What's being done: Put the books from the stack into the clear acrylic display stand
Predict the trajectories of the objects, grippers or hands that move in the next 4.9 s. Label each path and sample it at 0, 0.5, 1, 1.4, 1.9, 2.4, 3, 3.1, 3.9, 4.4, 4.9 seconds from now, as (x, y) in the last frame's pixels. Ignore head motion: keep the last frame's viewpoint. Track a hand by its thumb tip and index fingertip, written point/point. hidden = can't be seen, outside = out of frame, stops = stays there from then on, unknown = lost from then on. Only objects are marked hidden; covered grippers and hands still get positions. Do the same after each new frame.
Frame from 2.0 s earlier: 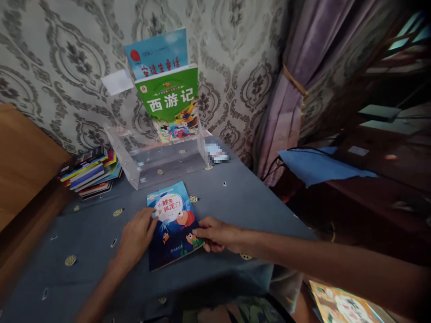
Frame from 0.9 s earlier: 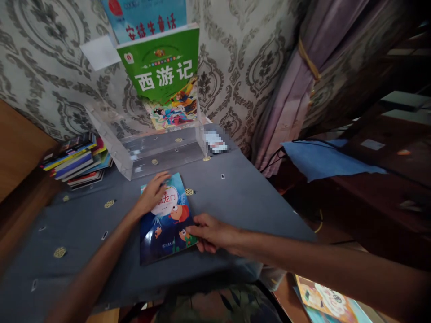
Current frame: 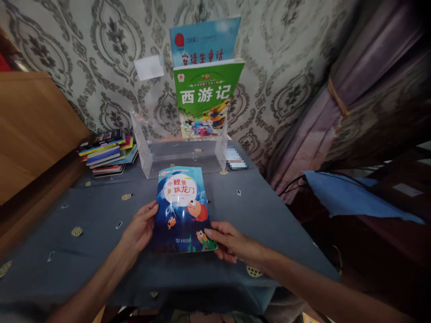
blue carp picture book: (181, 209) (182, 177) (189, 180) (188, 180) (189, 182) (188, 178) (191, 178) (190, 178) (193, 178) (195, 178) (190, 181)
left hand: (162, 204)/(163, 201) (158, 180)/(163, 173) (166, 177)/(169, 174) (164, 179)/(166, 174) (166, 178)/(169, 172) (165, 177)/(168, 173) (166, 178)/(168, 172) (165, 178)/(168, 173) (152, 149)/(165, 153) (186, 109)/(186, 109) (185, 104)/(185, 107)
right hand: (201, 228)/(204, 240) (208, 195)/(205, 198) (208, 195)/(204, 196) (208, 196)/(207, 196) (209, 195)/(204, 190) (209, 192)/(205, 190) (217, 142)/(214, 156) (217, 141)/(214, 156) (209, 190)/(207, 199) (210, 192)/(206, 201) (209, 194)/(208, 204)

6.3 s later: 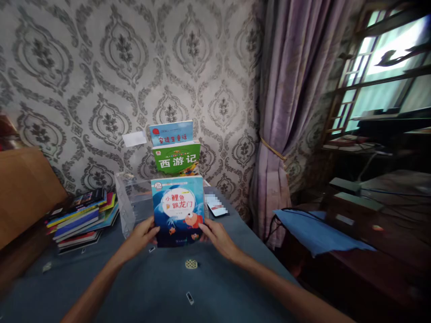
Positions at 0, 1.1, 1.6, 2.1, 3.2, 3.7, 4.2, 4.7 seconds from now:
blue carp picture book: (179, 212) (173, 153) (177, 163) (176, 167) stops
left hand: (162, 228)/(166, 219) (161, 171)/(162, 168) (162, 177)/(160, 176) (163, 177)/(158, 178) (165, 174)/(161, 179) (160, 167)/(160, 172) stops
right hand: (197, 222)/(197, 230) (191, 163)/(192, 167) (194, 171)/(195, 170) (196, 169)/(194, 164) (197, 172)/(193, 162) (194, 163)/(194, 150) stops

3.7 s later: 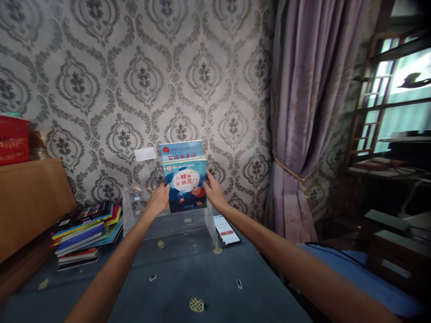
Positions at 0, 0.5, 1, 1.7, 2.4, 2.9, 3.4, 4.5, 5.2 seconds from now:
dark military sports book: (85, 214) (85, 214) (85, 214) (85, 214) (85, 214) (83, 214) (85, 213) (73, 235) outside
left hand: (167, 185)/(167, 189) (168, 185)/(167, 189) (167, 186)/(167, 190) (166, 188)/(167, 191) (140, 215)/(145, 210) (89, 220)/(86, 215) (98, 214)/(96, 212) (68, 260)/(83, 241) outside

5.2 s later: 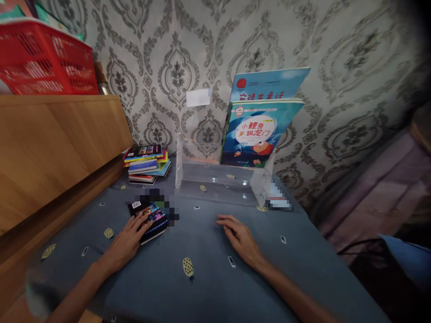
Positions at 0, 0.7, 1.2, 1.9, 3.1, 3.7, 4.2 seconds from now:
dark military sports book: (149, 218) (183, 239) (237, 253) (244, 255) (242, 244) (247, 246) (249, 244)
left hand: (133, 237)/(154, 222) (153, 258)/(183, 245) (206, 266)/(230, 265) (203, 264)/(235, 265) (212, 226)/(215, 218) (222, 243)/(222, 242) (251, 244)/(257, 236)
right hand: (225, 226)/(214, 225) (225, 227)/(213, 224) (214, 233)/(203, 225) (231, 233)/(229, 215) (237, 227)/(233, 212) (251, 214)/(241, 204) (254, 214)/(244, 203)

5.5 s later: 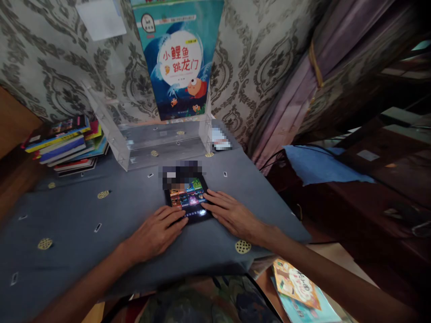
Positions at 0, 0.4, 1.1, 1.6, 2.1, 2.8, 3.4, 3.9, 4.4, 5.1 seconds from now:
dark military sports book: (187, 196) (188, 200) (197, 243) (197, 227) (188, 173) (186, 183) (188, 192) stops
left hand: (179, 230)/(189, 222) (175, 243)/(184, 223) (168, 284)/(189, 272) (159, 245)/(175, 228) (167, 189)/(171, 179) (167, 194)/(162, 175) (170, 193)/(165, 179) (164, 175)/(167, 172) (165, 177)/(168, 171) (165, 180)/(168, 173)
right hand: (213, 213)/(200, 206) (214, 226)/(201, 213) (236, 274)/(218, 263) (231, 225)/(214, 215) (209, 188)/(211, 195) (208, 190)/(207, 195) (203, 191)/(210, 193) (204, 185)/(204, 183) (173, 176)/(164, 168) (193, 168)/(183, 162)

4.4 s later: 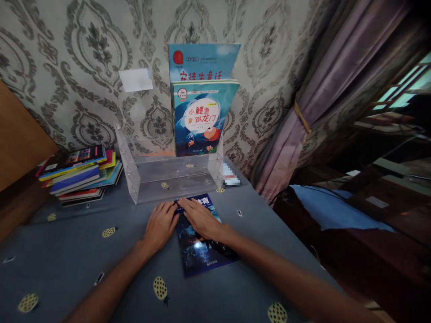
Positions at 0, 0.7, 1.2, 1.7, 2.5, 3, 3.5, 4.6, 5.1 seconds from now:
dark military sports book: (203, 233) (202, 231) (202, 232) (201, 232) (202, 230) (200, 224) stops
left hand: (176, 214)/(179, 207) (177, 218)/(179, 209) (191, 249)/(187, 247) (224, 236)/(225, 227) (235, 265)/(232, 255) (231, 255)/(227, 246) (228, 253)/(228, 245) (177, 207)/(184, 202) (178, 207)/(183, 203)
right hand: (184, 213)/(175, 203) (205, 205)/(195, 197) (206, 199)/(197, 192) (206, 196)/(198, 190) (206, 198)/(197, 193) (208, 200)/(199, 195) (201, 213)/(192, 207) (178, 297)/(169, 256) (204, 260)/(194, 231)

